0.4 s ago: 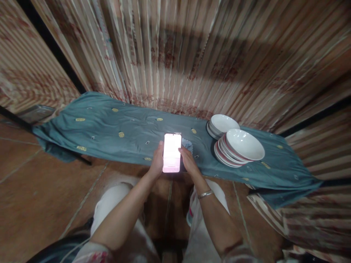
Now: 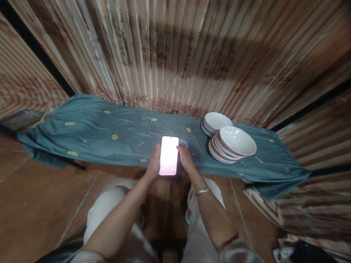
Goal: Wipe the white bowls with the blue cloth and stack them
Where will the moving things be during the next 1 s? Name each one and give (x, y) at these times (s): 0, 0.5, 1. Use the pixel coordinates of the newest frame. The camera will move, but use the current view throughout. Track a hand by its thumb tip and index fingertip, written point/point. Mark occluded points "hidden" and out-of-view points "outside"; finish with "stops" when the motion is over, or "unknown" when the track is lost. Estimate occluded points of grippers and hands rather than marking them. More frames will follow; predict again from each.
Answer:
smartphone with lit screen: (169, 156) (168, 155) (163, 150)
left hand: (158, 144)/(168, 147) (157, 143)/(168, 147) (151, 139)/(164, 143)
right hand: (175, 145)/(170, 147) (174, 146)/(169, 148) (169, 151)/(164, 153)

